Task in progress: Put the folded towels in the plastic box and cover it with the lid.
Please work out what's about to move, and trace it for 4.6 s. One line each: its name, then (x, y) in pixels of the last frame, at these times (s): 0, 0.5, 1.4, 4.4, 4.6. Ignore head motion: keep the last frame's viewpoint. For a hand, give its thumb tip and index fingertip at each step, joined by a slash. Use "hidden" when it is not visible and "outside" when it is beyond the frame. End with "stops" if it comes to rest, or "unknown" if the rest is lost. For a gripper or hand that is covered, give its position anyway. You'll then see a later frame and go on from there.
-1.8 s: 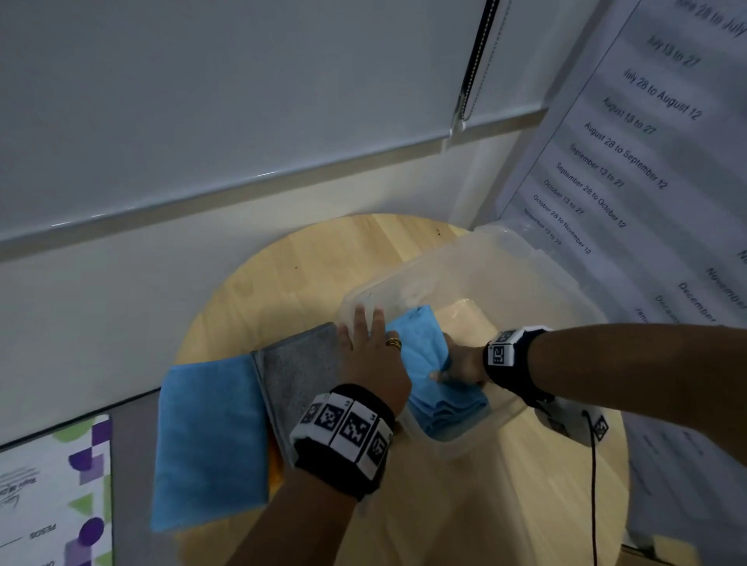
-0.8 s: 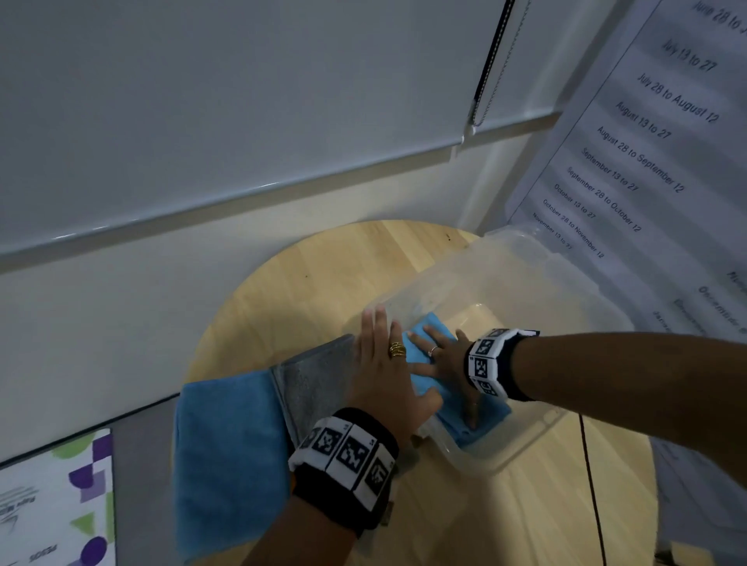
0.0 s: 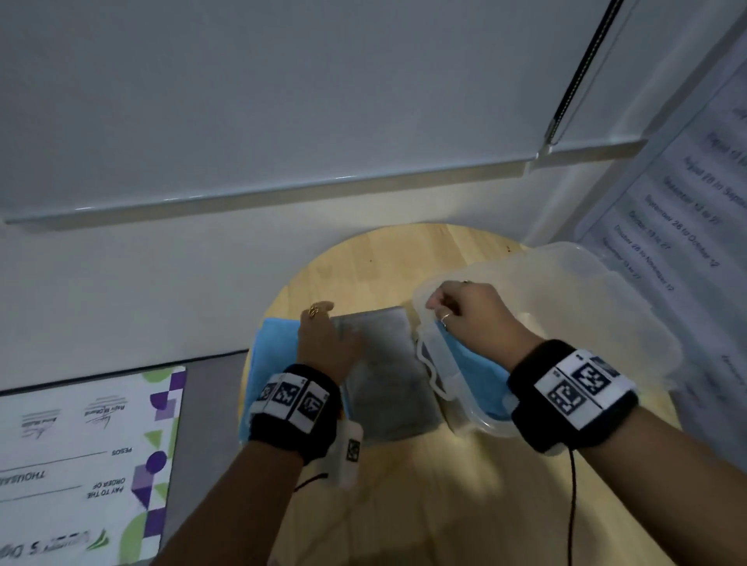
folded gray towel stack: (388, 376) (380, 369) (407, 396) (572, 317) (581, 332)
left hand: (359, 327)/(333, 309) (370, 382)/(361, 386) (413, 407)/(395, 404) (525, 306)/(515, 301) (562, 319)/(573, 303)
right hand: (442, 306)/(433, 309) (403, 421)/(401, 395) (408, 390)/(410, 390) (566, 356)/(580, 372) (548, 359)/(565, 351)

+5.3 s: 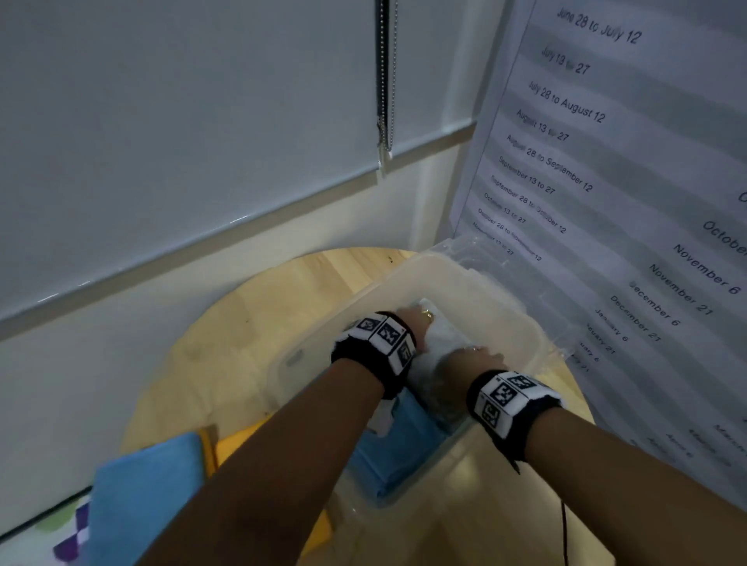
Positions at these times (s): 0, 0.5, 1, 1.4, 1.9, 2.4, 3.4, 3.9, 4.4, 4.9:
folded gray towel stack: (444, 350) (413, 444) (413, 444) (413, 444) (413, 444) (413, 444) (413, 444) (413, 444) (413, 444) hidden
folded yellow towel: (243, 446) (243, 446) (263, 491) (244, 524) (337, 417) (371, 437) (322, 488) stops
blue-topped towel stack: (146, 496) (146, 496) (146, 496) (146, 496) (146, 496) (146, 496) (164, 523) (182, 508) (258, 364) (440, 321)
left hand: (423, 349)/(420, 315) (226, 515)/(240, 492) (263, 544)/(251, 545) (236, 518)/(234, 502) (370, 484)/(298, 362) (350, 428)/(321, 394) (135, 512)/(36, 519) (132, 520)/(139, 536) (192, 358)/(248, 330) (433, 321)/(411, 326)
right hand: (437, 385)/(447, 368) (251, 525)/(262, 529) (264, 524)/(301, 497) (257, 519)/(265, 530) (367, 372)/(373, 314) (364, 419)/(368, 361) (276, 431)/(277, 410) (139, 536)/(181, 510) (203, 470)/(240, 367) (462, 336)/(444, 304)

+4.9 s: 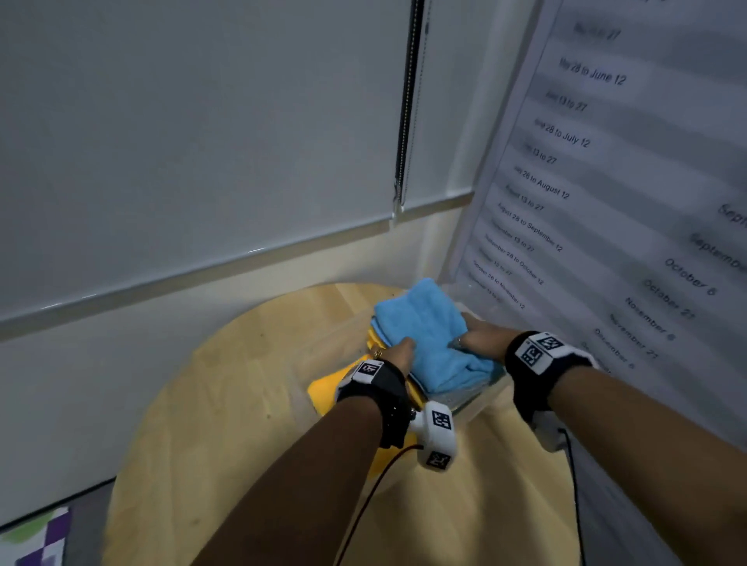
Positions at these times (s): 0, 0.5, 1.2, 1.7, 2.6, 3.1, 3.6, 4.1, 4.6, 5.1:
blue-topped towel stack: (432, 338) (445, 347) (435, 364) (419, 353) stops
clear plastic box: (403, 379) (403, 379) (403, 379) (407, 374) (383, 365) (382, 390) (382, 390) (382, 390) (379, 381) (360, 375)
clear plastic lid with handle: hidden (496, 304) (496, 304) (505, 329) (514, 325) (454, 300) (382, 355) (376, 355) (375, 352) (354, 346)
left hand: (426, 338)/(408, 346) (439, 359)/(421, 286) (423, 399)/(424, 335) (478, 382)/(470, 347) (381, 424)/(409, 389) (402, 342)/(406, 339) (302, 338)/(283, 325) (288, 353)/(254, 342) (297, 355)/(254, 369) (269, 357)/(249, 374)
right hand: (448, 350)/(436, 327) (441, 382)/(434, 323) (426, 405)/(427, 357) (536, 332)/(531, 345) (510, 372)/(516, 364) (485, 336)/(471, 301) (448, 334)/(462, 319) (448, 336)/(448, 341) (448, 333)/(459, 340) (430, 316)/(443, 325)

